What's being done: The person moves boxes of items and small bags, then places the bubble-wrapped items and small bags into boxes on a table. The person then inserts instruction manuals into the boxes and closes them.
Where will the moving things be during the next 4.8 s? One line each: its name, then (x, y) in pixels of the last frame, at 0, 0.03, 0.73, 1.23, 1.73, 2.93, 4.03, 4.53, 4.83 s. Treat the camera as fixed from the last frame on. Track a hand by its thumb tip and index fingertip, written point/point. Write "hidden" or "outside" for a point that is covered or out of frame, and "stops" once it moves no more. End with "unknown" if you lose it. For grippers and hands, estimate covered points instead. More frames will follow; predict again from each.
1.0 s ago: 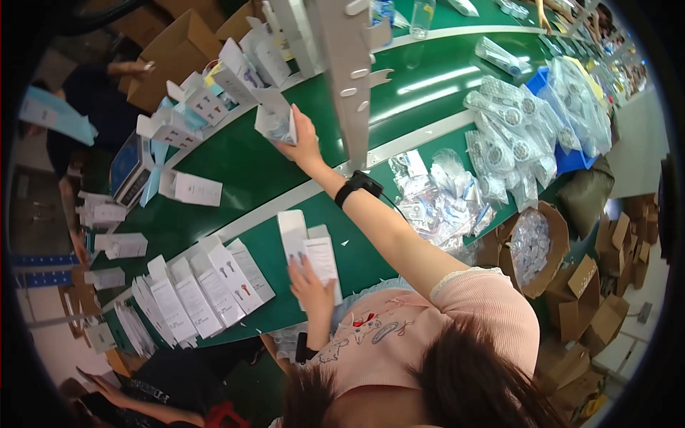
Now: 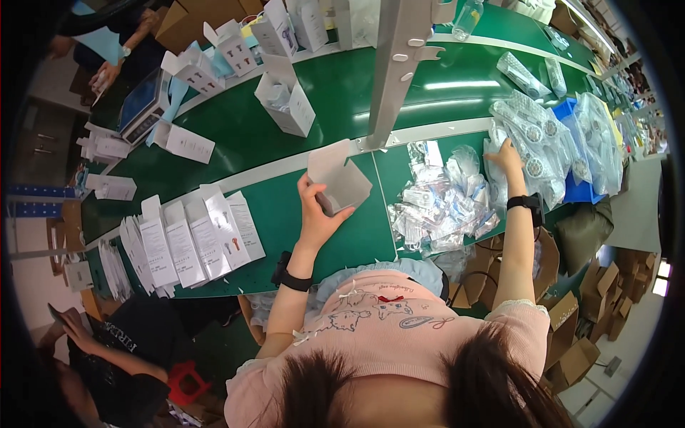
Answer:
white product box: (341, 182) (339, 183) (309, 214) (305, 244) (311, 227) (269, 266) (315, 149) (296, 59) (296, 59)
white product box: (234, 229) (234, 229) (234, 229) (234, 229) (234, 229) (234, 229) (257, 232) (308, 250) (313, 237)
bubble-wrapped handheld fan: (500, 166) (499, 166) (349, 161) (338, 178) (341, 189) hidden hidden hidden hidden
small accessory bag: (425, 156) (425, 156) (425, 156) (425, 156) (425, 155) (319, 214) (315, 159) (299, 77) (299, 77)
left hand: (351, 208)/(322, 181) (351, 209)/(322, 184) (346, 201)/(309, 194) (355, 207)/(316, 205) (352, 211)/(323, 199) (317, 197)/(313, 196) (267, 236)/(248, 211) (303, 235)/(269, 215) (320, 221)/(287, 194)
right hand: (493, 159)/(507, 143) (492, 158)/(506, 142) (342, 177)/(368, 131) (346, 186)/(359, 158) (422, 141)/(430, 122) (345, 219)/(343, 200) (329, 190)/(327, 145) (320, 169)/(322, 131) (438, 105)/(444, 90)

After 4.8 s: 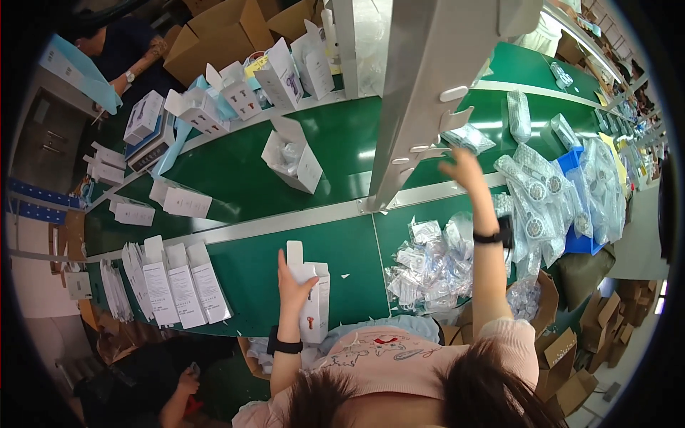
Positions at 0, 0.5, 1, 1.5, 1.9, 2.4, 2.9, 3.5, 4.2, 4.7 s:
white product box: (309, 296) (322, 274) (352, 263) (325, 263) (329, 277) (320, 277) (319, 275) (333, 264) (277, 144) (266, 148)
bubble-wrapped handheld fan: (468, 138) (434, 173) (394, 213) (326, 266) (335, 275) hidden hidden hidden hidden hidden
small accessory bag: (425, 231) (425, 231) (423, 233) (420, 236) (418, 238) (322, 295) (329, 278) (341, 263) hidden hidden
stack of flat white boxes: (186, 285) (186, 285) (186, 285) (186, 285) (186, 285) (186, 285) (186, 285) (186, 285) (243, 278) (232, 294)
left hand: (317, 279)/(286, 252) (330, 279)/(311, 249) (356, 263)/(332, 245) (332, 277)/(299, 266) (330, 279)/(320, 273) (320, 265)/(314, 267) (327, 267)/(319, 262) (149, 303)/(151, 303) (215, 288)/(214, 278) (208, 286)/(192, 270)
right hand: (441, 167)/(449, 149) (433, 163)/(426, 130) (418, 204)/(444, 184) (395, 235)/(395, 219) (425, 232)/(423, 218) (342, 297)/(335, 291) (353, 285)/(341, 273) (357, 283)/(355, 238) (285, 152)/(300, 120) (302, 272)/(301, 246)

